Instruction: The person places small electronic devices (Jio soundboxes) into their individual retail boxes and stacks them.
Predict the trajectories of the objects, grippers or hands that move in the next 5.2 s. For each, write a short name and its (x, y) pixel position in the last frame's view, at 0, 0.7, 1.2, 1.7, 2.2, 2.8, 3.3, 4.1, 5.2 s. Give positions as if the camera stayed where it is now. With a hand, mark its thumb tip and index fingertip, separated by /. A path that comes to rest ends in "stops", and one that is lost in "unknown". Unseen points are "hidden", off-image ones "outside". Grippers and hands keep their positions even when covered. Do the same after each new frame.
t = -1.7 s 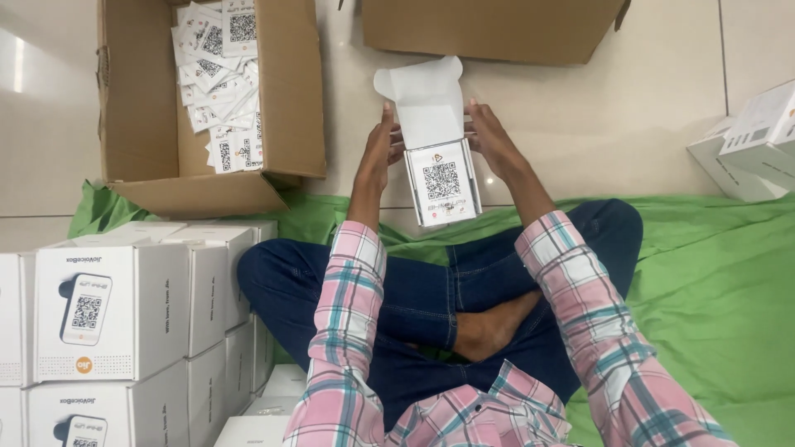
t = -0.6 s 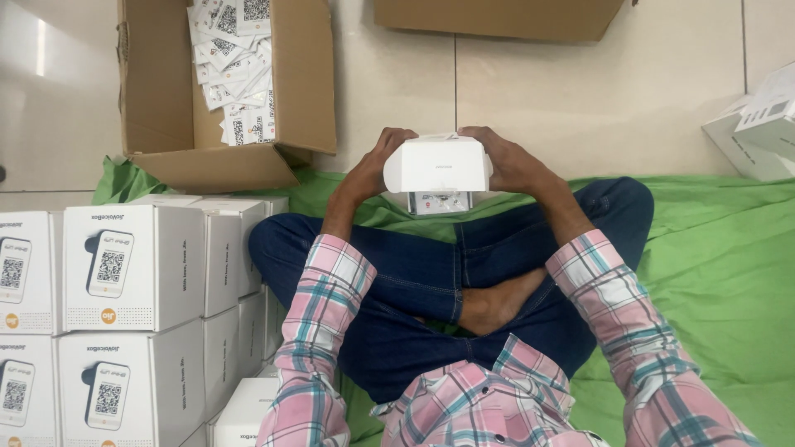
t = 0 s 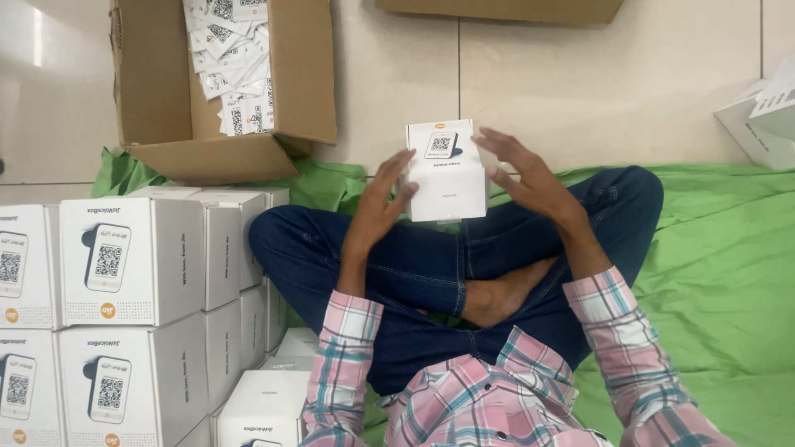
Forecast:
white Jio retail box: (443, 168) (440, 111) (443, 117) (442, 122) (442, 114) (448, 103) (464, 148) outside outside
left hand: (411, 177)/(410, 148) (425, 136)/(416, 98) (424, 144)/(413, 135) (429, 158)/(415, 143) (426, 171)/(420, 109) (435, 153)/(427, 114) (461, 191)/(440, 167) outside outside
right hand: (488, 165)/(478, 132) (460, 135)/(457, 99) (468, 140)/(488, 116) (469, 153)/(477, 131) (466, 171)/(460, 121) (465, 146)/(476, 115) (512, 149)/(512, 135) outside outside

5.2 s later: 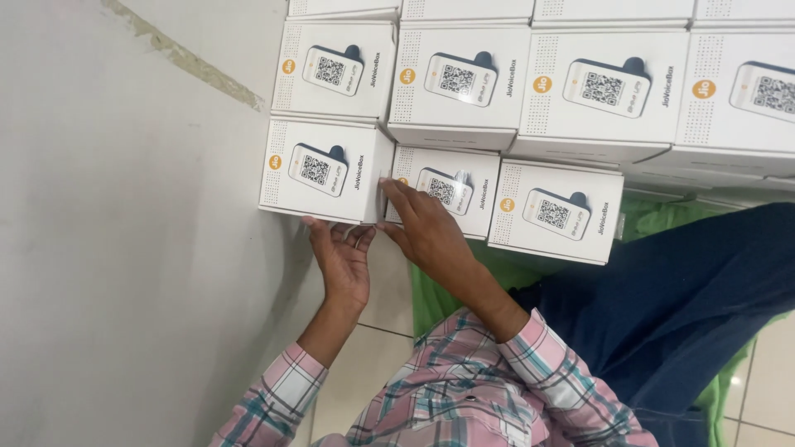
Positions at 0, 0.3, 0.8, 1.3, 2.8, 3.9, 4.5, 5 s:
white Jio retail box: (323, 170) (336, 187) hidden hidden hidden hidden hidden hidden
left hand: (306, 222)/(327, 205) (406, 251)/(417, 275) outside outside outside outside outside outside
right hand: (382, 227)/(387, 180) (424, 253)/(421, 204) outside outside outside outside outside outside

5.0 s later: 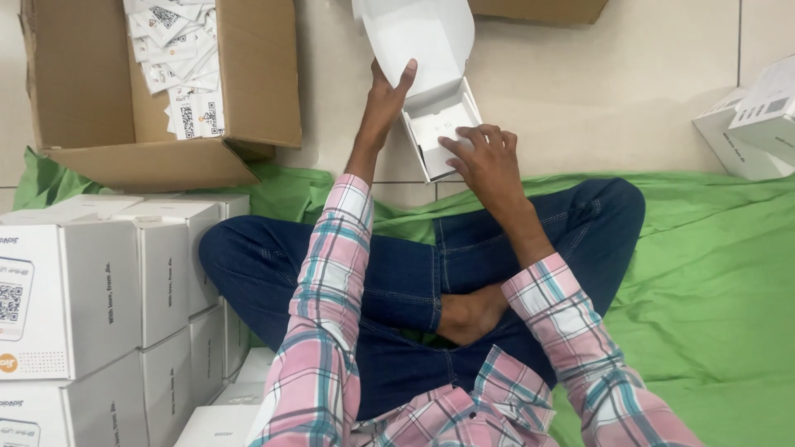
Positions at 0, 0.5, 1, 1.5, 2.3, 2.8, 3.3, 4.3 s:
white Jio retail box: (439, 114) (435, 115) (435, 120) (433, 143) (437, 114) stops
plastic-wrapped Jio soundbox: hidden hidden hidden hidden hidden hidden outside (471, 230)
left hand: (414, 61)/(384, 49) (410, 89)/(399, 77) (404, 83)/(409, 93) (400, 113)/(350, 75) (455, 174)/(442, 127) (456, 175)/(444, 128) (457, 177)/(445, 136) (443, 181)/(455, 183)
right hand: (448, 164)/(443, 138) (441, 153)/(430, 138) (428, 147)/(418, 135) (428, 146)/(430, 133) unknown

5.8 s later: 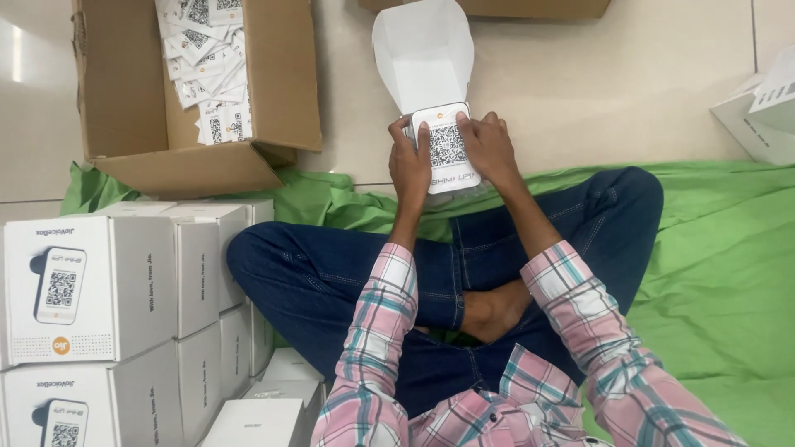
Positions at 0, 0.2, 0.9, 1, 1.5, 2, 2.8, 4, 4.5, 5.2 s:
plastic-wrapped Jio soundbox: (446, 148) (443, 148) (432, 141) (431, 139) (436, 138) (442, 138) (451, 181) (451, 181) (451, 181) hidden
white QR code card: hidden hidden hidden hidden hidden hidden (193, 86) (146, 27) (216, 148) (464, 218)
left hand: (423, 124)/(407, 119) (421, 120)/(409, 119) (430, 165)/(410, 114) (431, 179)/(417, 127) (430, 177)/(422, 128) (415, 172)/(404, 135) (279, 118)/(263, 102) (240, 72)/(220, 69) (344, 170)/(344, 160) (427, 214)/(407, 184)
right hand: (459, 115)/(461, 134) (455, 116)/(463, 130) (440, 161)/(442, 126) (439, 162)/(442, 125) (438, 163)/(444, 123) (437, 162)/(442, 122) (255, 70)/(251, 65) (223, 16)/(222, 8) (432, 124)/(438, 96) (445, 183)/(449, 141)

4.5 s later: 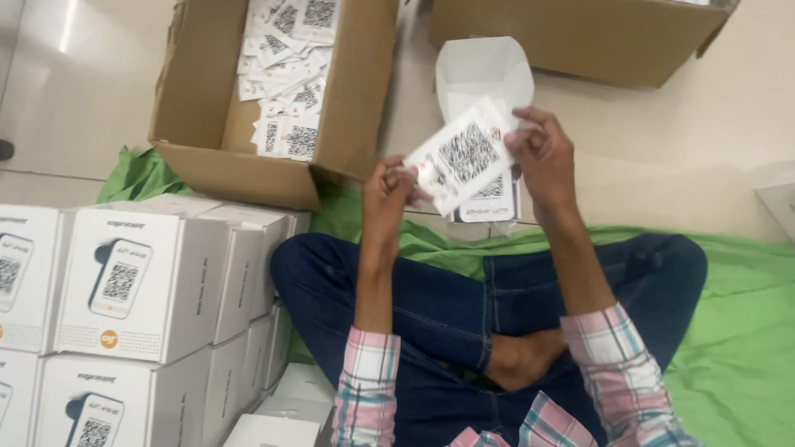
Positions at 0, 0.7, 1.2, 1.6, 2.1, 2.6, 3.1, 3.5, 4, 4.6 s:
white Jio retail box: (484, 168) (484, 168) (484, 168) (484, 168) (480, 170) (487, 163) (491, 176) (493, 175) (495, 181) (486, 189)
white QR code card: (465, 155) (593, 238) (539, 199) (530, 180) (532, 176) (532, 176) (532, 176) (532, 176) hidden hidden
left hand: (412, 171)/(409, 162) (476, 224)/(460, 193) (462, 214)/(471, 165) (463, 213)/(470, 161) (421, 108)/(418, 116) (456, 162)/(445, 99) (454, 197)/(461, 137) (456, 198)/(461, 139) (448, 170)/(459, 145) (469, 215)/(465, 182)
right hand: (505, 142)/(512, 116) (497, 197)/(508, 159) (492, 195)/(492, 156) (493, 192)/(494, 154) (551, 93)/(527, 100) (522, 164)/(525, 97) (508, 188)/(516, 133) (509, 187)/(516, 136) (548, 181)/(536, 148) (513, 214)/(511, 189)

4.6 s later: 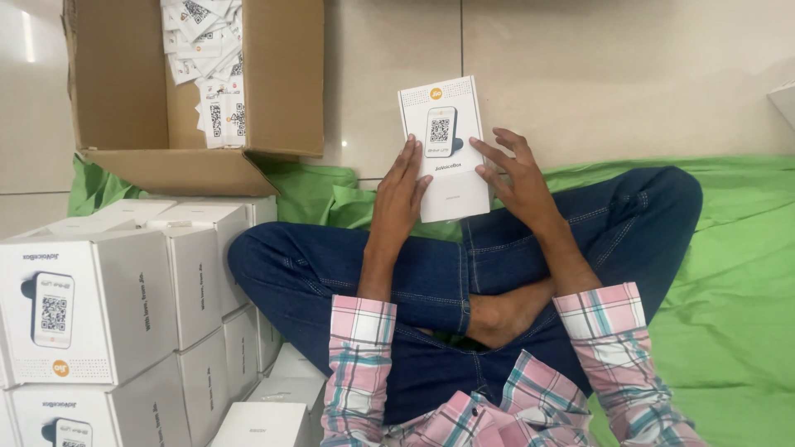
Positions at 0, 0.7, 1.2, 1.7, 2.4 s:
white Jio retail box: (445, 147) (447, 130) (448, 128) (447, 121) (449, 114)
left hand: (431, 177)/(421, 142) (424, 162)/(404, 149) (424, 171)/(424, 157) (434, 185)/(422, 123) (426, 169)/(419, 128)
right hand: (477, 170)/(471, 143) (475, 160)/(493, 118) (479, 170)/(492, 136) (473, 184)/(479, 125) (474, 157)/(487, 121)

